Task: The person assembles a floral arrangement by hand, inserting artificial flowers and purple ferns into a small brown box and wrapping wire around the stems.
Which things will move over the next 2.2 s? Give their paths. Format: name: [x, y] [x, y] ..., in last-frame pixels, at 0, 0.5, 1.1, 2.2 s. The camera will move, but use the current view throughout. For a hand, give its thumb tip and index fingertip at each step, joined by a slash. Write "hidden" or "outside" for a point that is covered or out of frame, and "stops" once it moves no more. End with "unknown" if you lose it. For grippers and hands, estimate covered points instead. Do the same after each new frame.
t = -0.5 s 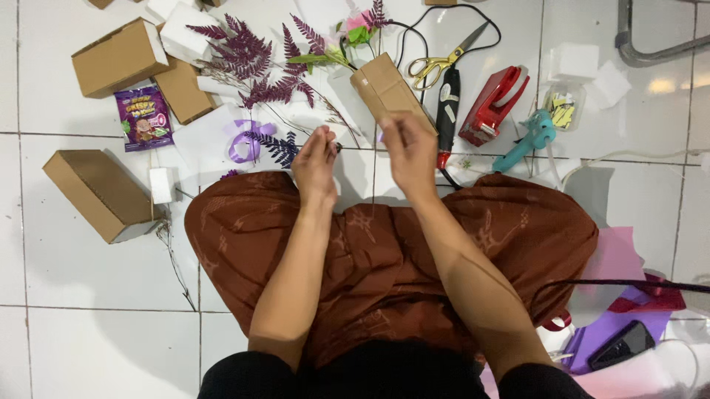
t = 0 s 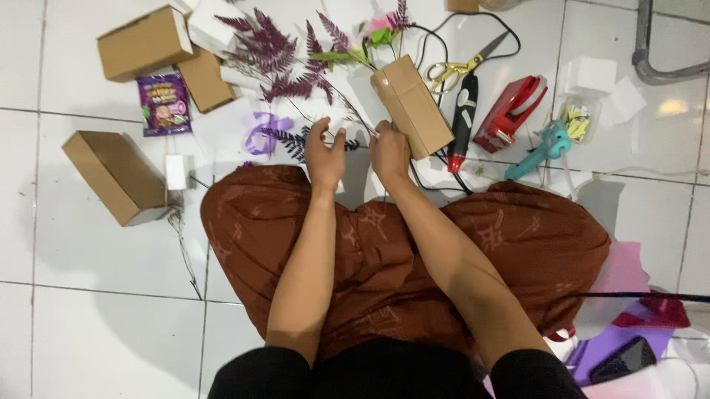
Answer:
thin wooden skewer: [367, 122] [367, 127] [396, 136] [410, 171]
left hand: [342, 129]/[328, 118] [353, 134]/[351, 128] [393, 134]/[386, 125] [401, 157]/[395, 141]
right hand: [377, 137]/[379, 131] [371, 135]/[370, 138] [403, 143]/[402, 138] [500, 126]/[503, 128]

